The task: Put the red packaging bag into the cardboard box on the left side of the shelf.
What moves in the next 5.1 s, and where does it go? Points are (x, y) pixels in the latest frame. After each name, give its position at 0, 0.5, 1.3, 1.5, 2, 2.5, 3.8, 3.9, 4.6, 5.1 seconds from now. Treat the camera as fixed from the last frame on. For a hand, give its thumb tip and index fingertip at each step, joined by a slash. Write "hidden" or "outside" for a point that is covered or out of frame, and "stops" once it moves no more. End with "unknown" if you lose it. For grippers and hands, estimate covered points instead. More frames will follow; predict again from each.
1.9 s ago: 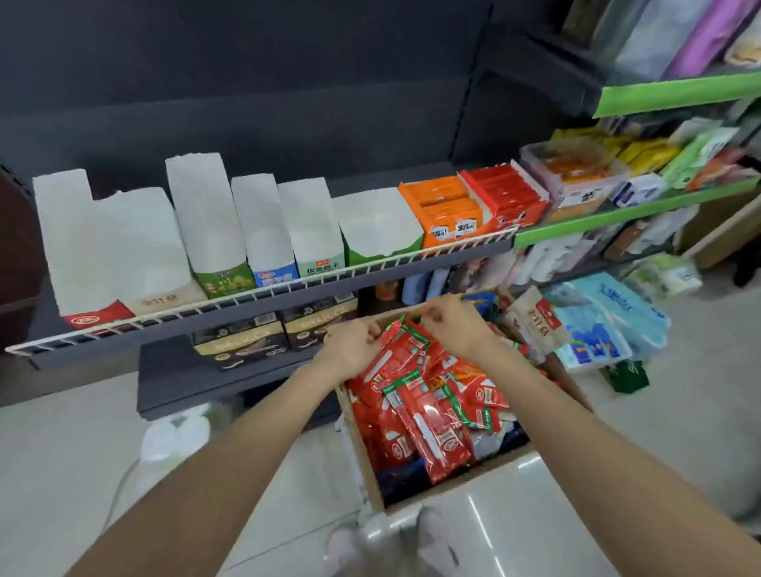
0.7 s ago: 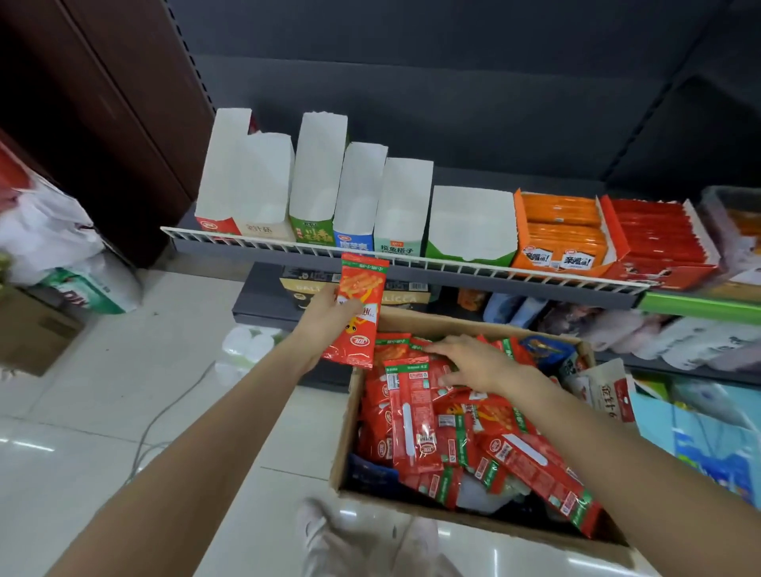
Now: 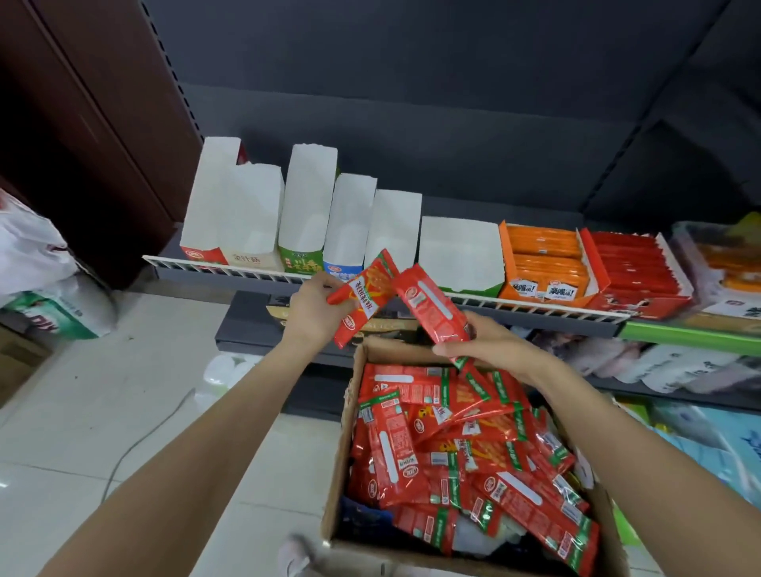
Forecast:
red snack packet: (365, 295) (247, 212) (177, 144) (192, 105) (214, 120) (229, 133) (226, 170) (226, 171) (219, 166) (219, 166)
red snack packet: (433, 310) (297, 191) (162, 97) (157, 67) (207, 89) (222, 102) hidden hidden hidden hidden
left hand: (355, 297)/(344, 285) (249, 188)/(247, 186) (173, 102)/(163, 81) (169, 70)/(152, 35) (204, 165)/(212, 141) (203, 167)/(212, 141) (213, 162)/(216, 138) (213, 161)/(216, 138) (171, 114)/(180, 117) (300, 281)/(308, 287)
right hand: (430, 348)/(434, 321) (306, 225)/(302, 218) (166, 147)/(183, 145) (192, 114)/(197, 112) (196, 121)/(219, 115) (208, 135)/(237, 118) (216, 138)/(223, 134) (216, 137)/(226, 133) (220, 124)/(218, 121) (344, 322)/(344, 331)

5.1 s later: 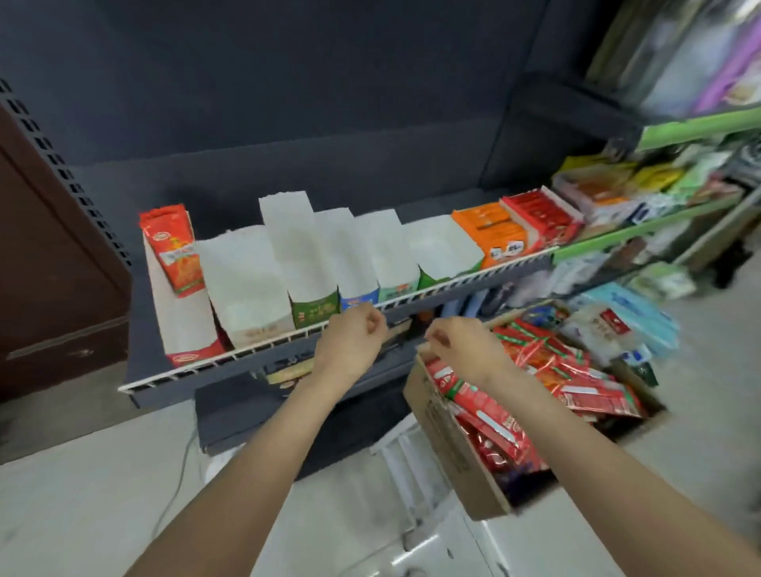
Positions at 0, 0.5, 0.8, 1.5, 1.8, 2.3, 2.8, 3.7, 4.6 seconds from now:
red snack packet: hidden (472, 365) (469, 371) (439, 329) (408, 301) (272, 262) (152, 240) (136, 195) hidden
red snack packet: hidden hidden hidden (494, 337) (454, 305) (313, 274) (205, 226) (159, 198) (172, 243)
left hand: (382, 319)/(386, 321) (479, 406)/(469, 375) (472, 416)/(481, 376) (446, 316)/(439, 318) (422, 305)/(416, 297) (242, 269)/(269, 243) (134, 214)/(135, 242) (178, 234)/(143, 206) (162, 270)/(143, 243)
right hand: (434, 336)/(434, 344) (499, 401)/(490, 354) (496, 383)/(480, 344) (517, 334)/(508, 336) (470, 321)/(470, 318) (289, 252)/(275, 255) (179, 245)/(191, 208) (144, 189)/(151, 168) (161, 232)/(164, 217)

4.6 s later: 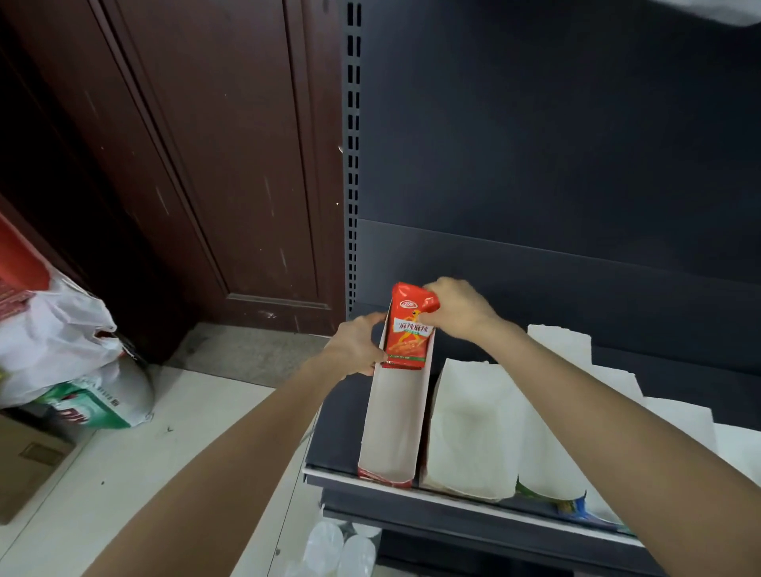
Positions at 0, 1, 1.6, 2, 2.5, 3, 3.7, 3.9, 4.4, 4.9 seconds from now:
red snack packet: outside outside outside outside outside outside (522, 566) (460, 491) (442, 296) (414, 319)
red snack packet: hidden hidden outside outside outside outside (585, 542) (506, 492) (471, 256) (422, 286)
left hand: (391, 357)/(384, 312) (469, 350)/(469, 331) outside outside outside outside (502, 536)/(465, 467) (461, 456)/(451, 421) (369, 306)/(380, 310) (390, 372)/(388, 335)
right hand: (409, 318)/(416, 297) (521, 367)/(506, 356) outside outside outside outside (592, 563)/(626, 500) (460, 505)/(489, 418) (423, 303)/(439, 281) (401, 325)/(414, 304)

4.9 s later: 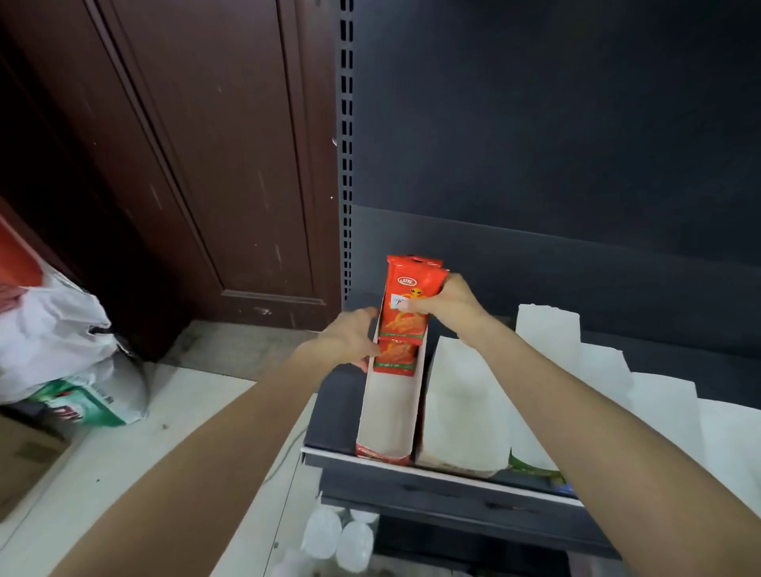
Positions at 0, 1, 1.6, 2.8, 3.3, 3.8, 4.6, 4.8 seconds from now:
red snack packet: (409, 300) (398, 346) (404, 354) stops
red snack packet: (416, 268) (399, 305) hidden hidden hidden hidden hidden hidden
red snack packet: hidden hidden hidden outside outside outside (429, 387) (406, 322)
red snack packet: hidden hidden hidden outside outside outside (459, 359) (423, 280)
left hand: (386, 352)/(383, 317) (384, 311)/(378, 296) (443, 365)/(446, 360) outside outside outside (429, 395)/(419, 359) (405, 326)/(395, 299)
right hand: (396, 305)/(408, 286) (405, 306)/(402, 283) (513, 389)/(496, 372) outside outside outside (434, 411)/(436, 375) (407, 333)/(420, 294)

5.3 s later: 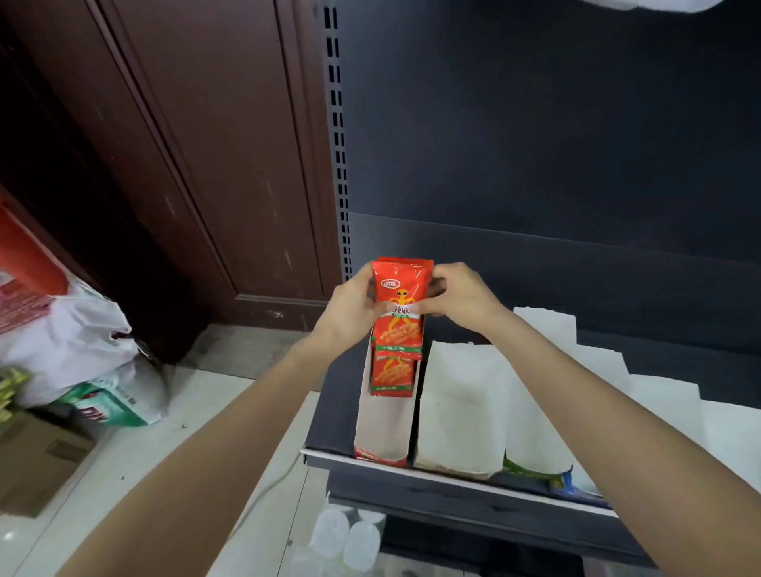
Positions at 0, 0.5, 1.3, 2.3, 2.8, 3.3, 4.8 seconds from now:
red snack packet: (400, 308) (399, 336) (383, 348) stops
red snack packet: hidden hidden hidden outside outside outside (392, 354)
left hand: (399, 300)/(391, 270) (396, 334)/(394, 304) (424, 353)/(433, 345) outside outside outside (392, 330)/(390, 325)
right hand: (404, 304)/(410, 286) (404, 322)/(408, 301) (466, 355)/(453, 343) outside outside outside (390, 351)/(405, 316)

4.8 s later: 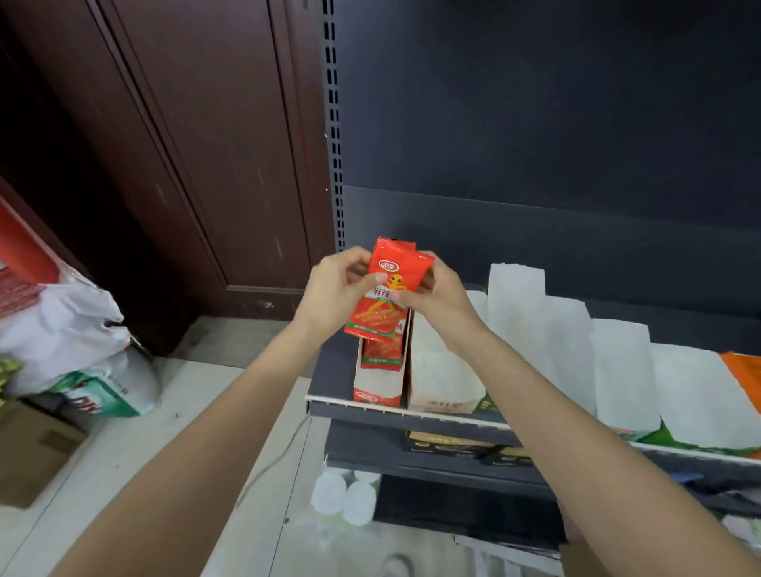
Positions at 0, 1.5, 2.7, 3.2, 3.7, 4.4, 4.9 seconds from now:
red snack packet: (386, 292) (388, 347) stops
red snack packet: hidden hidden outside outside outside (538, 488) (409, 421)
red snack packet: outside outside outside outside outside (559, 500) (448, 393)
left hand: (387, 272)/(385, 268) (404, 311)/(407, 300) outside outside outside (543, 549)/(539, 527) (390, 382)/(390, 380)
right hand: (384, 290)/(397, 262) (432, 303)/(422, 295) outside outside outside (551, 487)/(545, 461) (414, 404)/(411, 385)

